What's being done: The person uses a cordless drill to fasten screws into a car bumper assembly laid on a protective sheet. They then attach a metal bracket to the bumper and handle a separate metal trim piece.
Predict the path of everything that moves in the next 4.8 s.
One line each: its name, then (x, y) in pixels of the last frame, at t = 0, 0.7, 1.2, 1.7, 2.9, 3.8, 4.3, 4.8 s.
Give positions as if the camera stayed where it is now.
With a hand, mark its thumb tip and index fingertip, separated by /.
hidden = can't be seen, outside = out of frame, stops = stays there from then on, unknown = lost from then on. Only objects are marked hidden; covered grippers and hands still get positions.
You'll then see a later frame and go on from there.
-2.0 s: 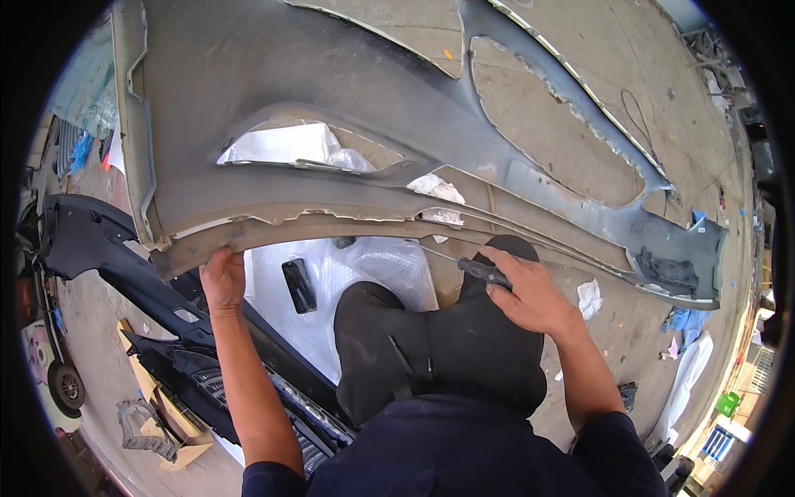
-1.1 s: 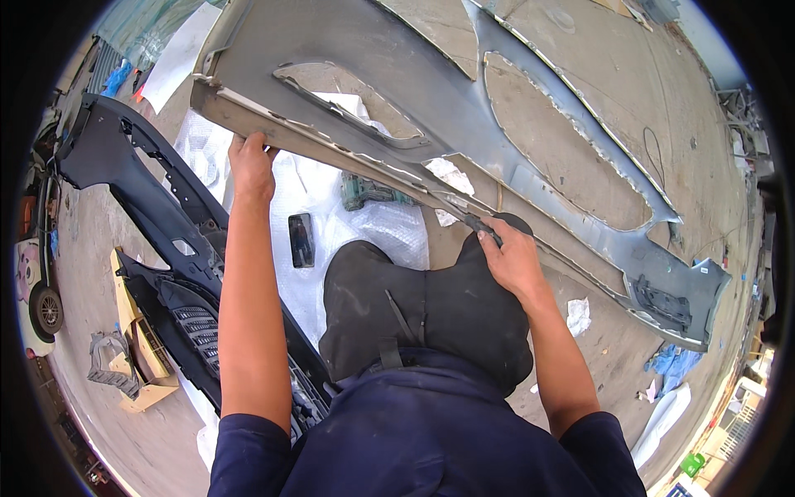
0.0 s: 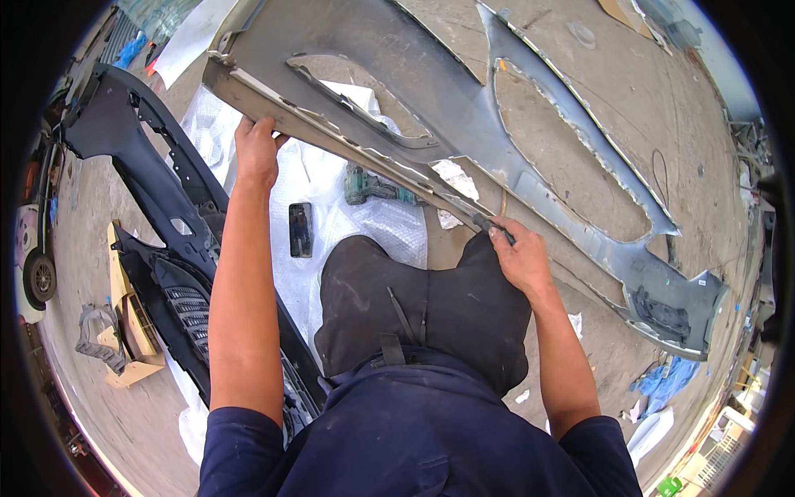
grey and white bumper cover: (475, 133) (475, 133) (480, 138) (484, 140) (482, 140) (478, 139) (482, 153) (479, 158)
flathead screwdriver: (479, 221) (433, 227) (462, 204) (439, 215) (417, 224) (441, 184) (451, 211) (469, 240)
left hand: (271, 118)/(276, 103) (275, 112)/(279, 98) (276, 111)/(280, 97) (383, 130)/(396, 96) (423, 154)/(398, 144) (422, 165)/(396, 155) (421, 189)/(397, 184) (413, 223)/(397, 219)
right hand: (494, 230)/(495, 222) (435, 264)/(445, 234) (475, 215)/(462, 194) (443, 253)/(445, 221) (410, 235)/(422, 221) (430, 197)/(427, 211) (447, 217)/(441, 230) (474, 256)/(482, 261)

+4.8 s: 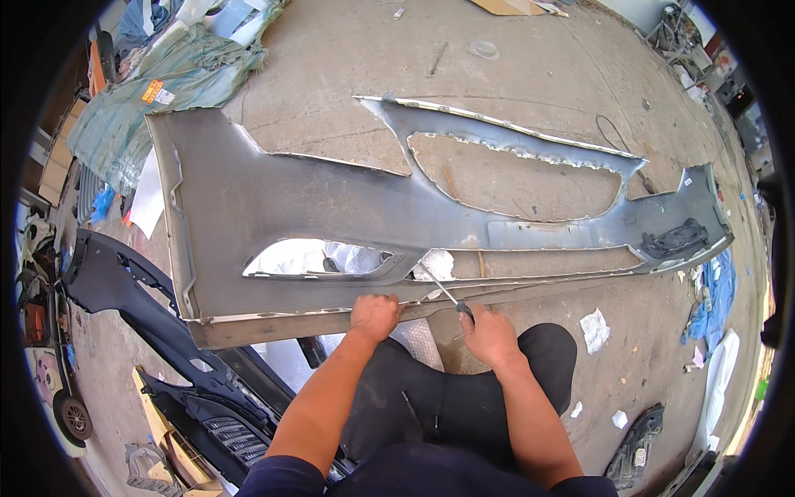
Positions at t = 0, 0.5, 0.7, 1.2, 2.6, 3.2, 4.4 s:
grey and white bumper cover: (437, 224) (437, 223) (435, 222) (425, 216) (328, 150) (332, 157) (226, 258)
flathead screwdriver: (456, 303) (444, 303) (443, 304) (442, 251) (359, 110) (350, 110) (336, 269)
left hand: (404, 305)/(390, 307) (404, 304)/(390, 306) (406, 306)/(391, 307) (408, 291)/(396, 294) (291, 247)/(270, 219) (295, 247)/(271, 216) (313, 292)/(311, 275)
right hand: (465, 316)/(475, 316) (452, 314)/(462, 315) (450, 314)/(459, 314) (438, 276)/(456, 280) (361, 121)/(368, 118) (354, 112)/(354, 107) (339, 288)/(336, 278)

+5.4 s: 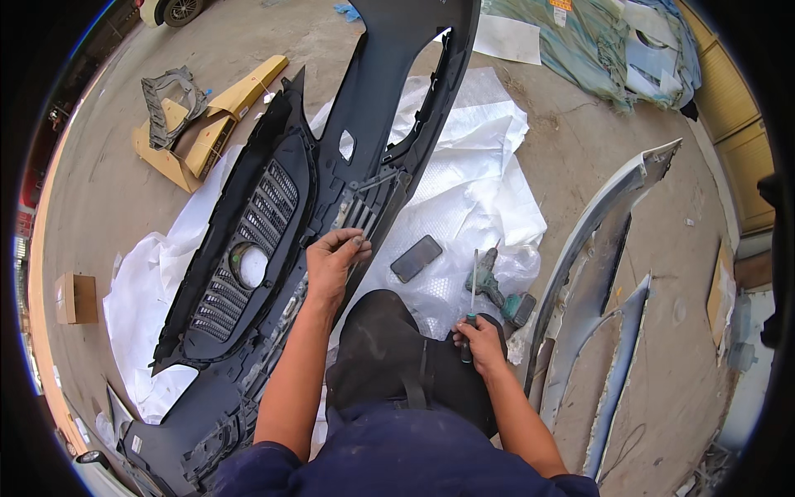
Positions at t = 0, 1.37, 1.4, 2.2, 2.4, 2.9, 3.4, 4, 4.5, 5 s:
flathead screwdriver: (472, 313) hidden hidden hidden hidden hidden (460, 275) stops
black bumper with grille: (298, 255) (307, 179) (309, 179) (331, 193) (331, 196) (328, 197) (334, 204) (331, 211) (325, 215) (324, 226)
small metal clip: (361, 239) (416, 191) (418, 190) (411, 191) (411, 193) (408, 196) (407, 197) (399, 196) (394, 185) hidden
left hand: (360, 239)/(363, 233) (404, 193)/(408, 186) (405, 193)/(408, 186) (400, 198)/(403, 189) (400, 200)/(402, 192) (400, 199)/(403, 194) (401, 196)/(403, 195) (394, 199)/(398, 197) (389, 177)/(394, 190) (400, 163)/(389, 162)
right hand: (459, 325)/(457, 326) (411, 190)/(432, 183) (412, 191)/(432, 183) (408, 192)/(425, 179) (408, 192)/(425, 181) (407, 193)/(426, 181) (403, 191)/(422, 180) (398, 193)/(422, 188) (418, 226)/(431, 221) (467, 456)/(463, 455)

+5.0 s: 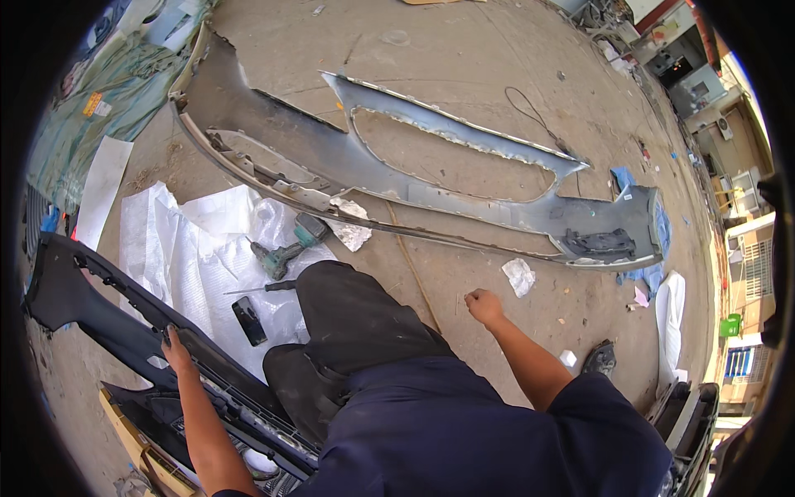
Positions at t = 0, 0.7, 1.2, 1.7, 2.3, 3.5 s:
black bumper with grille: (224, 398) (230, 378) outside outside (242, 410) outside
left hand: (172, 326)/(176, 331) (225, 349)/(224, 356) (244, 335)/(242, 338) (240, 342)/(239, 343) (219, 368)/(217, 366) (274, 322)/(252, 310)
right hand: (464, 297)/(466, 298) (474, 409)/(471, 410) (433, 435)/(444, 435) (419, 431)/(429, 421) (443, 421)/(446, 418) (470, 445)/(468, 448)

